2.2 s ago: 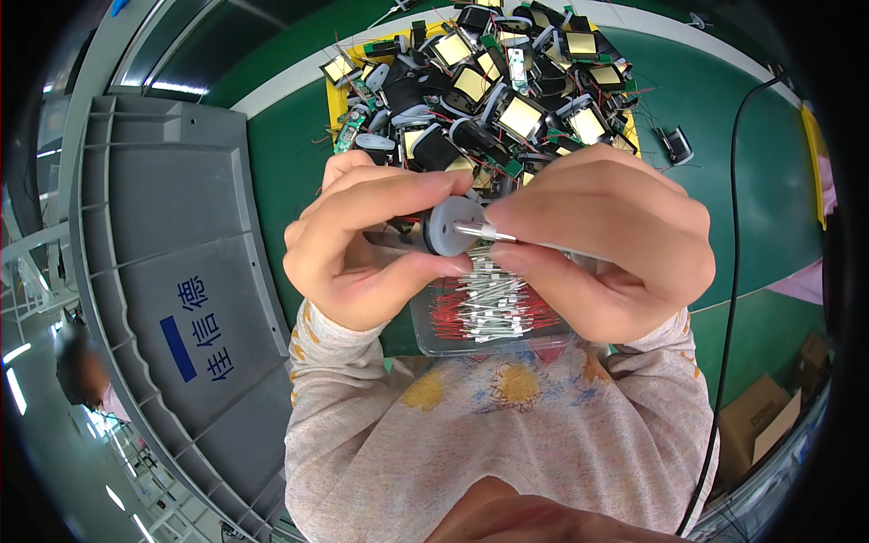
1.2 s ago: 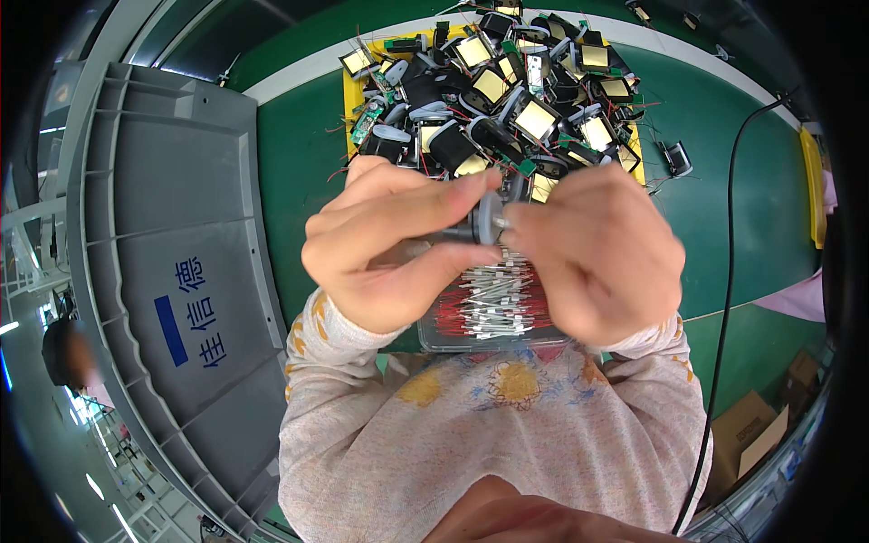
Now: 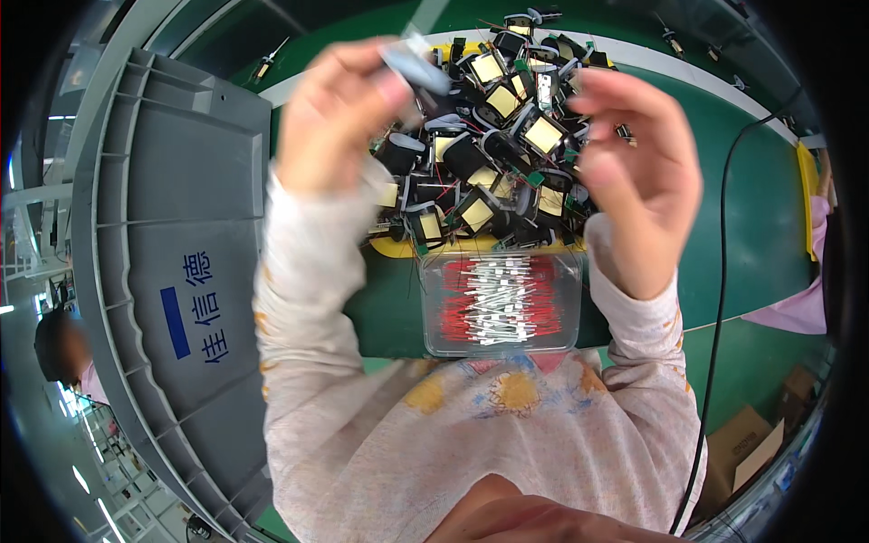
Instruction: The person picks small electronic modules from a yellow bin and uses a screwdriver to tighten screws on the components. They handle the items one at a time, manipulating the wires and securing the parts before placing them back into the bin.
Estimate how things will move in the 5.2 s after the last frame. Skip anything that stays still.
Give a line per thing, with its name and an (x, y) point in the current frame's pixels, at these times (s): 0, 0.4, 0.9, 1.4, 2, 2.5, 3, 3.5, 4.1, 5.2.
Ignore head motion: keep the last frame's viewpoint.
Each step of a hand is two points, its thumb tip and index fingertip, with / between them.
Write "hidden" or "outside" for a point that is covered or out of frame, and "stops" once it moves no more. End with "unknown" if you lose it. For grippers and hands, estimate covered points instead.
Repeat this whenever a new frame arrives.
black module with gray oval cap: (411, 75) (373, 1) hidden hidden hidden hidden hidden hidden outside outside
black module with gray oval cap: hidden hidden hidden hidden (470, 161) (467, 178) (489, 187) (492, 247) (462, 173) (584, 134)
white rod with red wires: hidden hidden hidden hidden (511, 318) (616, 205) (565, 185) (561, 170) (621, 195) (613, 191)
left hand: (399, 88)/(402, 52) (349, 2)/outside (369, 91)/(359, 77) (355, 72)/(368, 48) (443, 177)/(457, 123) (451, 186)/(471, 140) (502, 230)/(505, 145) (487, 303)/(518, 234) (485, 210)/(477, 155) (558, 127)/(568, 43)
right hand: (582, 150)/(589, 74) (628, 140)/(629, 84) (688, 177)/(675, 117) (509, 310)/(499, 301) (508, 329)/(512, 314) (615, 209)/(612, 167) (574, 184)/(553, 171) (546, 188)/(543, 160) (620, 209)/(615, 185) (625, 195)/(617, 190)

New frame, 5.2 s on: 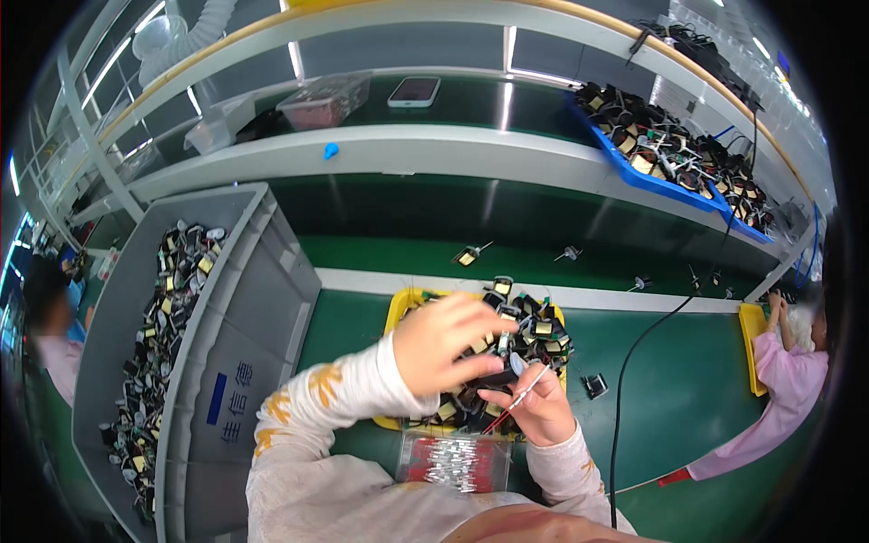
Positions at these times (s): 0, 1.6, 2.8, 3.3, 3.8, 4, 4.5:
black module with gray oval cap: (511, 368) (454, 385) (444, 377) (443, 378) (442, 377) (441, 377) (447, 382)
white rod with red wires: (521, 395) (505, 403) (485, 404) (476, 398) stops
left hand: (496, 366)/(509, 328) (454, 392)/(453, 362) (444, 383)/(444, 352) (441, 386)/(437, 352) (442, 388)/(437, 352) (441, 388)/(436, 352) (447, 385)/(447, 355)
right hand: (527, 396)/(524, 394) (478, 413)/(501, 393) (469, 410)/(491, 388) (462, 404)/(485, 388) (462, 405)/(485, 390) (462, 405)/(485, 390) (460, 401)/(467, 380)

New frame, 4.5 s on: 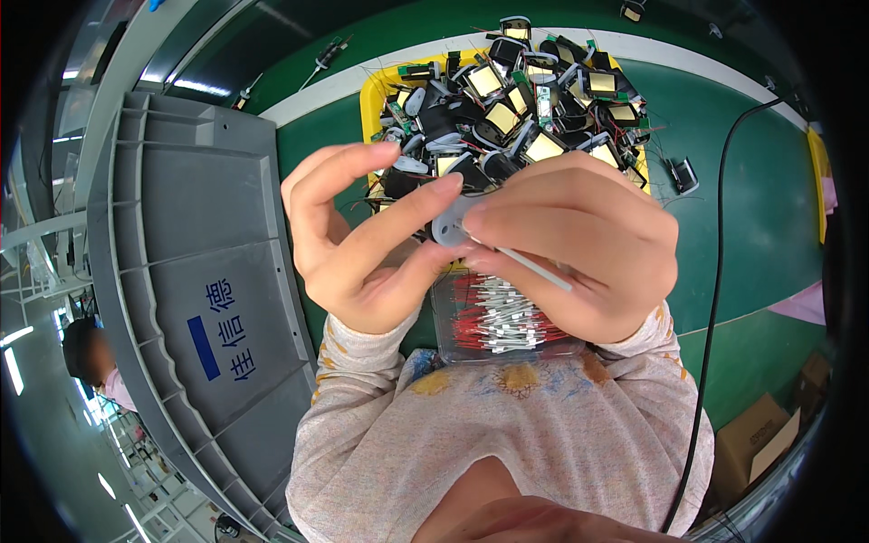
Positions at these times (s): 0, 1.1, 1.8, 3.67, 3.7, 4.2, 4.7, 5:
black module with gray oval cap: (454, 223) (464, 282) (466, 181) hidden hidden hidden hidden hidden
white rod with red wires: (516, 258) (486, 287) (482, 115) hidden hidden hidden hidden hidden
black module with gray oval cap: hidden hidden hidden hidden hidden (427, 216) (515, 301) (508, 299)
left hand: (459, 221)/(435, 169) (488, 317)/(455, 250) (482, 204)/(456, 157) (409, 56)/(415, 29) (393, 52)/(403, 23) (401, 233)/(408, 160) (506, 319)/(531, 286) (502, 317)/(527, 278)
right hand: (487, 256)/(490, 220) (524, 296)/(498, 279) (498, 176)/(510, 91) (570, 308)/(569, 283) (545, 316)/(539, 295) (532, 312)/(536, 305) (573, 233)/(585, 203) (546, 238)/(540, 213)

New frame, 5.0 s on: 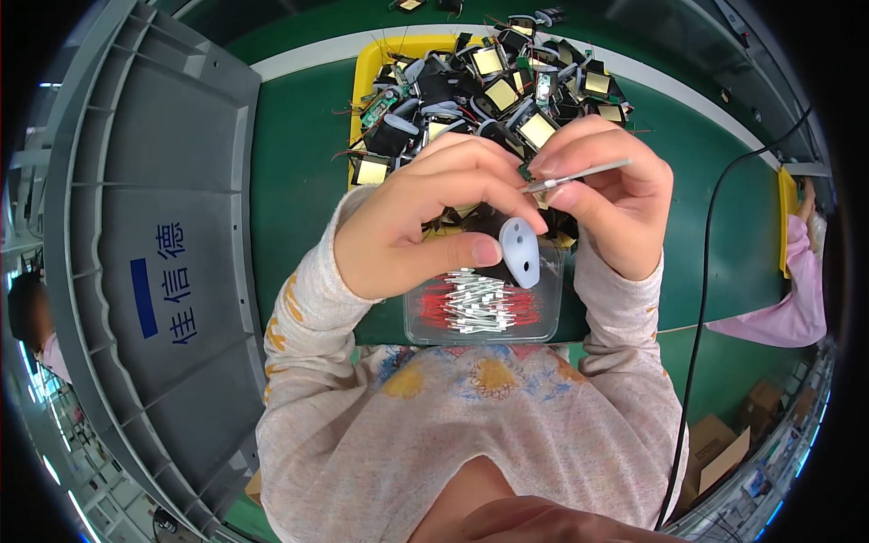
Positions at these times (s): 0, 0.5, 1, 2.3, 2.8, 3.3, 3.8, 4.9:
black module with gray oval cap: (511, 248) (504, 195) (508, 204) (495, 184) (498, 188) (494, 189) (495, 192) (485, 205)
white rod with red wires: (563, 178) (639, 246) (608, 273) (573, 247) (573, 249) (568, 253) (572, 248) (508, 213)
left hand: (504, 266)/(531, 228) (504, 218)/(489, 163) (505, 224)/(495, 176) (485, 192)/(484, 158) (489, 195)/(484, 161) (491, 204)/(480, 160) (492, 205)/(485, 164) (495, 247)/(470, 173)
right hand: (555, 188)/(556, 157) (606, 259)/(654, 229) (563, 285)/(634, 263) (554, 256)/(605, 226) (554, 258)/(603, 228) (545, 260)/(596, 234) (550, 260)/(601, 225) (534, 237)/(544, 209)

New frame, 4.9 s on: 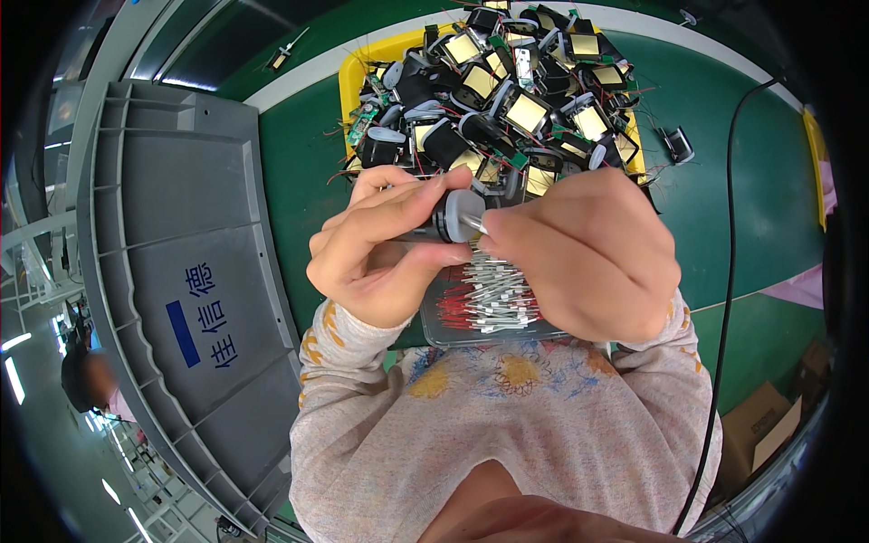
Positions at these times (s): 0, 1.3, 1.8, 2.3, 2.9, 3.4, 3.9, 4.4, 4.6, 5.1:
black module with gray oval cap: (456, 217) (455, 184) (461, 184) (436, 194) (434, 201) (422, 248) (423, 236) (430, 239) (436, 215) (456, 188)
white rod with red wires: (477, 224) (521, 150) (481, 121) (524, 150) (478, 186) (477, 267) (466, 242) (471, 257) (457, 213) (519, 85)
left hand: (478, 256)/(430, 189) (465, 202)/(454, 143) (462, 197)/(450, 152) (469, 198)/(429, 159) (407, 202)/(435, 197) (407, 241)/(412, 232) (404, 222)/(427, 217) (404, 218)/(450, 215) (417, 193)/(444, 203) (487, 246)/(435, 204)
right hand: (515, 243)/(510, 216) (515, 164)/(496, 131) (487, 156)/(478, 142) (480, 192)/(466, 121) (471, 205)/(462, 155) (479, 238)/(464, 192) (476, 232)/(466, 184) (488, 242)/(488, 186) (487, 218)/(487, 169) (518, 179)/(488, 139)

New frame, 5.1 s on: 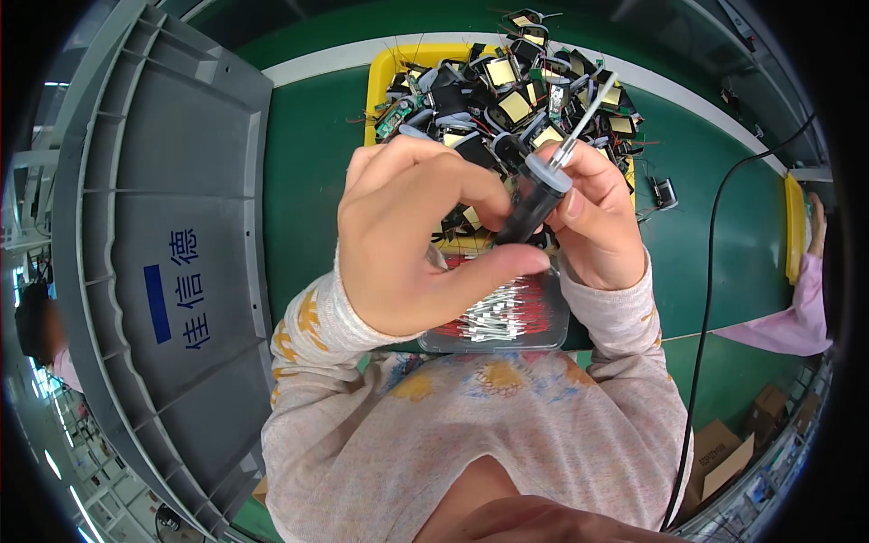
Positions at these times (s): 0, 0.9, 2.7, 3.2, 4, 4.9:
black module with gray oval cap: (535, 194) hidden (683, 69) stops
black module with gray oval cap: hidden hidden (445, 140) (471, 156) (438, 140) (490, 200)
white rod with red wires: hidden hidden hidden (641, 214) (624, 185) (593, 253)
left hand: (523, 253)/(492, 206) (489, 73)/(493, 53) (459, 179)/(439, 113) (502, 216)/(441, 111) (442, 153)/(473, 125) (500, 252)/(492, 156)
right hand: (564, 199)/(539, 159) (683, 240)/(680, 232) (486, 318)/(481, 303) (642, 229)/(636, 186) (619, 210)/(611, 176) (611, 275)/(587, 248)

